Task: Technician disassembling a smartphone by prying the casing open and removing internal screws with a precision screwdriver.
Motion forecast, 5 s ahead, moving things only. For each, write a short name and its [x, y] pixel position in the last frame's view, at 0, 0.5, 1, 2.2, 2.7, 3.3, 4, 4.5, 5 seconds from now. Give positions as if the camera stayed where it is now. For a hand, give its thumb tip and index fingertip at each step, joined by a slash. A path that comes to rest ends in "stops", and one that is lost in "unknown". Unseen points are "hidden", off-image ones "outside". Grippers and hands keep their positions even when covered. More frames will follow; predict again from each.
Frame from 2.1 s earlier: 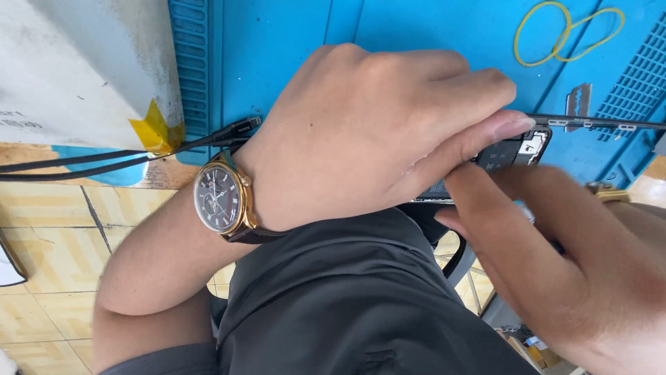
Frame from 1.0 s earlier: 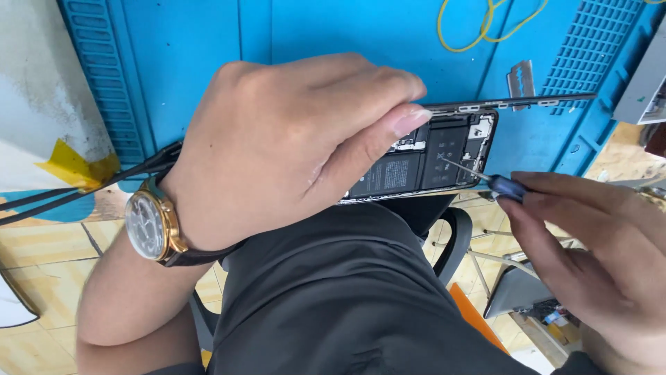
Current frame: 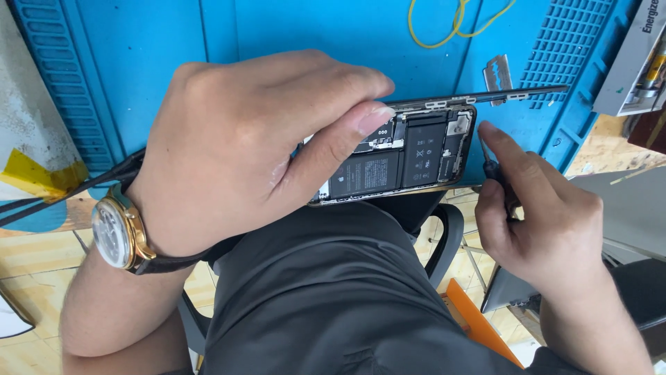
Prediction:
dark blue precision screwdriver: [493, 172] [490, 176] [383, 212] [206, 255] [257, 243] [260, 256] [289, 209] [476, 194] [496, 191]
smartphone display panel: [442, 101] [437, 104] [405, 129] [339, 151] [328, 152] [347, 140] [370, 138] [406, 119] [434, 114]
left hand: [370, 110]/[383, 92] [369, 115]/[381, 98] [365, 144]/[359, 140] [291, 159]/[304, 165] [274, 157]/[294, 165] [303, 147]/[299, 165] [322, 143]/[310, 165] [342, 128]/[350, 145] [354, 119]/[373, 126]
right hand: [492, 181]/[482, 135] [488, 174]/[469, 128] [460, 254]/[430, 198] [355, 233]/[328, 201] [371, 241]/[338, 195] [386, 224]/[341, 188] [414, 233]/[382, 197] [487, 191]/[478, 159] [491, 189]/[477, 138]

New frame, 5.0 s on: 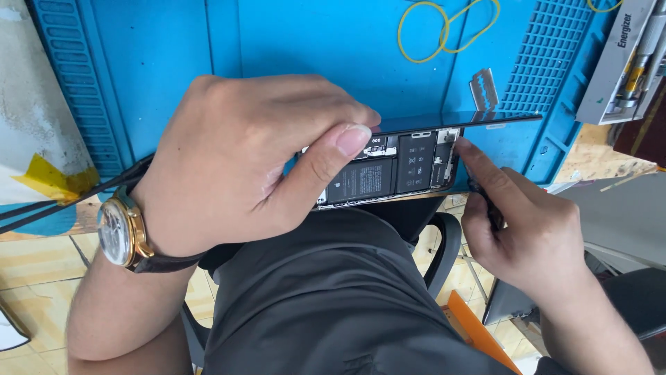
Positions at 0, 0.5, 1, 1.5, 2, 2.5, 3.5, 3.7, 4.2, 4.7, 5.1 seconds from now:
dark blue precision screwdriver: [481, 192] [542, 112] [526, 111] stops
smartphone display panel: [421, 123] [413, 125] [363, 136] [350, 132] [355, 131] [355, 132] [360, 128] stops
left hand: [352, 127]/[370, 135] [347, 132]/[366, 138] [316, 139]/[324, 156] [306, 135]/[317, 149] [310, 136]/[317, 150] [309, 135]/[315, 150] [315, 133]/[321, 144] [312, 132]/[317, 147] [313, 131]/[328, 139] [314, 133]/[315, 150] [312, 129]/[309, 149]
right hand: [482, 195]/[467, 146] [534, 145]/[545, 119] [364, 158]/[389, 182] [368, 158]/[400, 176] [371, 157]/[402, 164] [374, 159]/[395, 144] [369, 164]/[389, 171] [371, 162]/[389, 162] [367, 159]/[381, 151] [361, 156]/[360, 161] [372, 162]/[366, 170]

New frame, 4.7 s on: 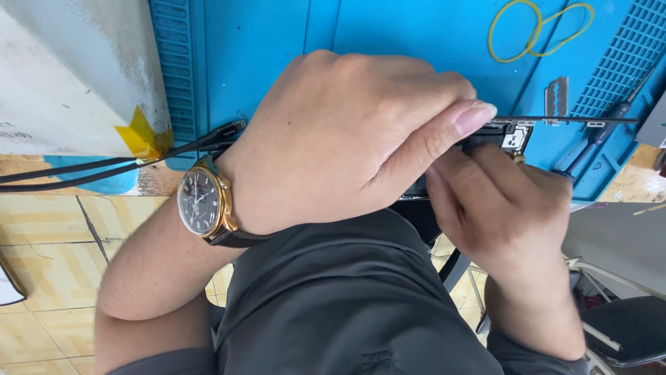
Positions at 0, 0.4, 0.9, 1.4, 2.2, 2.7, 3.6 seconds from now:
smartphone display panel: [508, 119] [509, 118] [502, 118] [502, 118] [518, 134] [517, 139] [511, 142]
left hand: [471, 119]/[428, 138] [473, 114]/[423, 136] [470, 114]/[423, 135] [461, 124]/[451, 114] [444, 172]/[426, 158] [412, 181]/[444, 134] [418, 171]/[433, 147]
right hand: [442, 151]/[438, 156] [462, 157]/[445, 166] [454, 159]/[455, 186] [442, 158]/[436, 158] [440, 155]/[436, 145] [433, 157]/[436, 149] [437, 147]/[437, 143]

